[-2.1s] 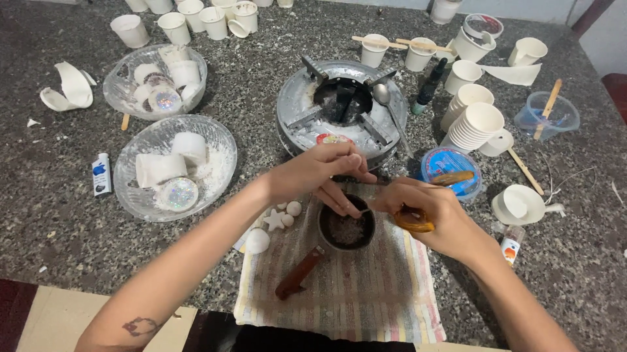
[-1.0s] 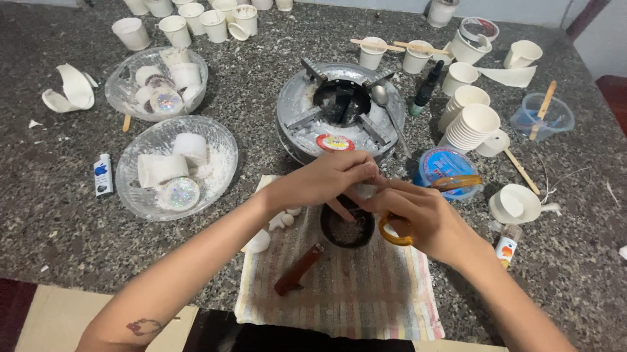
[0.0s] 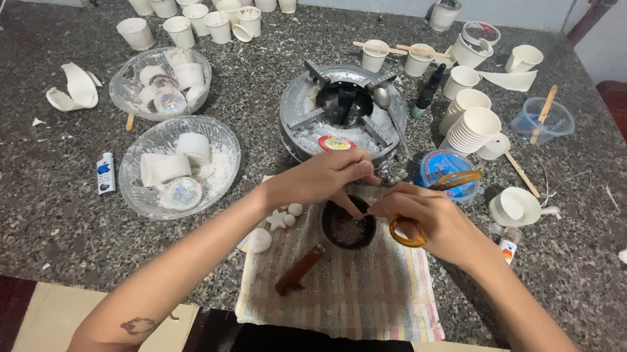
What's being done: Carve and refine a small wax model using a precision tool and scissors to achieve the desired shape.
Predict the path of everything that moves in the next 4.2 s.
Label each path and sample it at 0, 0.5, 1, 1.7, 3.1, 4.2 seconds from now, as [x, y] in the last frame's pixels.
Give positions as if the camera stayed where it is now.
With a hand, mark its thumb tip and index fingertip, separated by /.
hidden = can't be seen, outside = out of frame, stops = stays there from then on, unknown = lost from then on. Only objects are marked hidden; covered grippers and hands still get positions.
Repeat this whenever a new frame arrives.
left hand: [370, 164]/[371, 183] [381, 159]/[383, 182] [367, 155]/[368, 174] [371, 164]/[362, 188] [358, 197]/[352, 214] [352, 157]/[358, 178]
right hand: [403, 210]/[393, 224] [395, 202]/[382, 216] [392, 206]/[391, 220] [397, 193]/[384, 205] [395, 194]/[395, 214] [397, 200]/[408, 218]

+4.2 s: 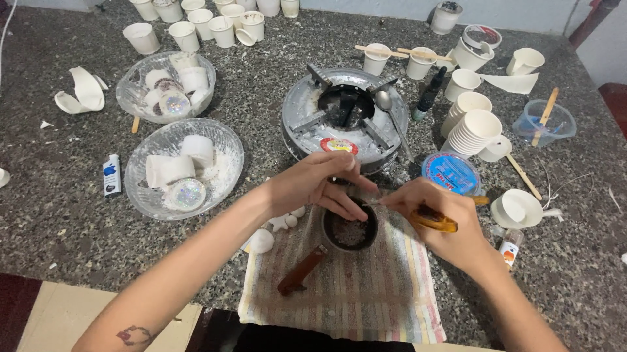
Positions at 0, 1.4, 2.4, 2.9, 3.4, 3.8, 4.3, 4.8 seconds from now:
orange-handled scissors: [423, 211] [410, 194] [408, 209] [411, 208] [414, 208] [411, 208] [412, 208] [426, 199]
small white wax ball: hidden [354, 183] hidden hidden hidden hidden hidden [356, 201]
left hand: [355, 159]/[360, 180] [359, 190]/[366, 170] [367, 207]/[358, 212] [357, 206]/[351, 210] [357, 209]/[353, 212] [365, 205]/[355, 214] [353, 202]/[348, 206] [357, 211]/[357, 196]
right hand: [399, 201]/[410, 219] [381, 206]/[399, 206] [376, 218]/[389, 205] [380, 214]/[392, 201] [383, 216]/[397, 201] [381, 214]/[399, 204] [385, 212]/[402, 202] [389, 214]/[410, 204]

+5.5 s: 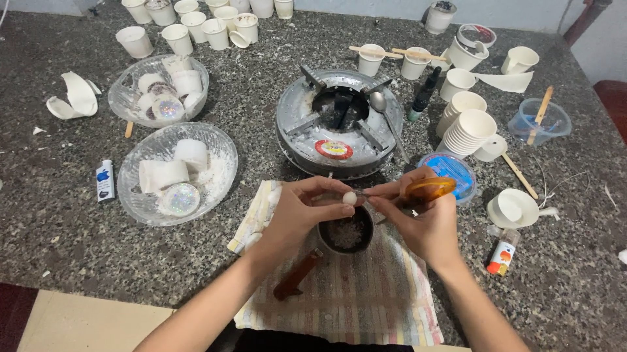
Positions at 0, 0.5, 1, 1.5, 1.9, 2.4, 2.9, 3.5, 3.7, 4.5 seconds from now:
orange-handled scissors: [412, 198] [413, 203] [413, 204] [413, 217] [411, 224] [411, 224] [409, 220] [410, 216] [411, 218] [408, 224]
right hand: [368, 200]/[396, 195] [367, 203]/[397, 201] [368, 202]/[394, 199] [375, 199]/[392, 212] [374, 205]/[397, 219] [375, 205]/[399, 220] [370, 205]/[396, 215] [371, 200]/[392, 209] [375, 201]/[390, 212] [372, 205]/[387, 213]

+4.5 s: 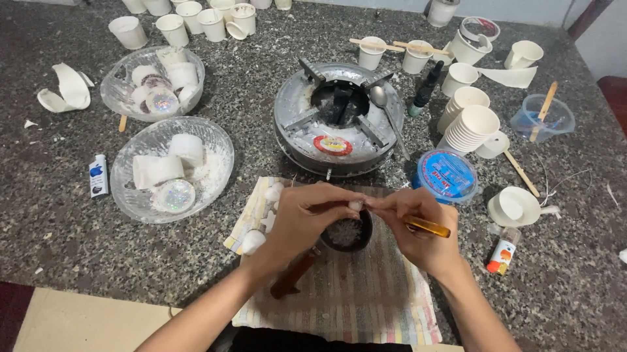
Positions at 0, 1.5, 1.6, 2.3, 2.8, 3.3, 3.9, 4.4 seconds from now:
orange-handled scissors: [411, 221] [413, 211] [408, 211] [404, 211] [402, 216] [397, 226] [398, 226] [399, 214]
right hand: [375, 202]/[391, 211] [376, 202]/[397, 202] [374, 202]/[396, 204] [375, 198]/[392, 203] [371, 202]/[387, 211] [367, 206]/[380, 214] [369, 206]/[379, 217] [362, 215]/[374, 208]

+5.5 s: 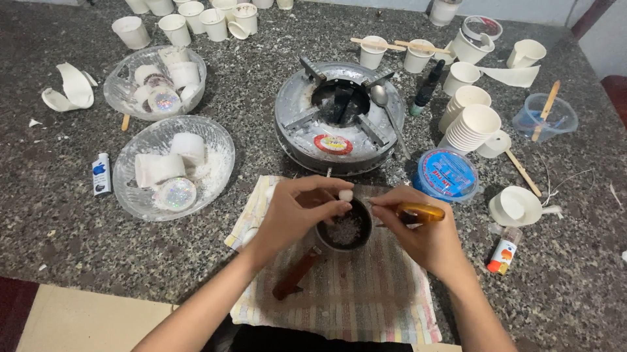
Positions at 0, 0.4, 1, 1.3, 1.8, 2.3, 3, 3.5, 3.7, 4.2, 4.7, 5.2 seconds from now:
orange-handled scissors: [408, 212] [407, 205] [401, 202] [395, 207] [399, 208] [395, 220] [393, 225] [404, 210] [403, 213] [402, 217] [403, 211] [400, 223]
small white wax ball: [345, 196] [354, 196] [357, 192] [354, 193] [354, 193] [356, 191] [355, 192] [358, 199] stops
left hand: [350, 207]/[349, 185] [356, 201]/[361, 185] [355, 196]/[360, 181] [356, 195]/[361, 181] [359, 194]/[363, 181] [357, 192]/[361, 181] [359, 197]/[357, 182] [361, 203]/[361, 185] [359, 201]/[363, 183] [358, 201]/[363, 184] [359, 203]/[365, 186] [354, 200]/[360, 185]

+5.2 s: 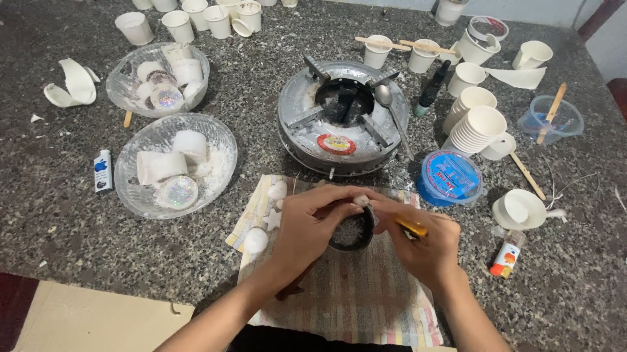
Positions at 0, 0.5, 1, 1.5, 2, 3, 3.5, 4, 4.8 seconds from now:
orange-handled scissors: [405, 224] [406, 216] [415, 209] [409, 210] [407, 211] [407, 206] [408, 206] [410, 210] [414, 207]
left hand: [359, 201]/[365, 185] [363, 200]/[365, 185] [369, 200]/[370, 182] [364, 198]/[364, 182] [369, 202]/[368, 181] [363, 197]/[367, 180] [362, 198]/[365, 181] [366, 199]/[368, 182] [377, 207]/[372, 177]
right hand: [380, 213]/[368, 205] [379, 209]/[373, 204] [387, 203]/[382, 197] [375, 202]/[375, 198] [371, 204]/[370, 199] [380, 203]/[379, 202] [377, 202]/[375, 198] [380, 205]/[377, 199] [382, 202]/[380, 196]

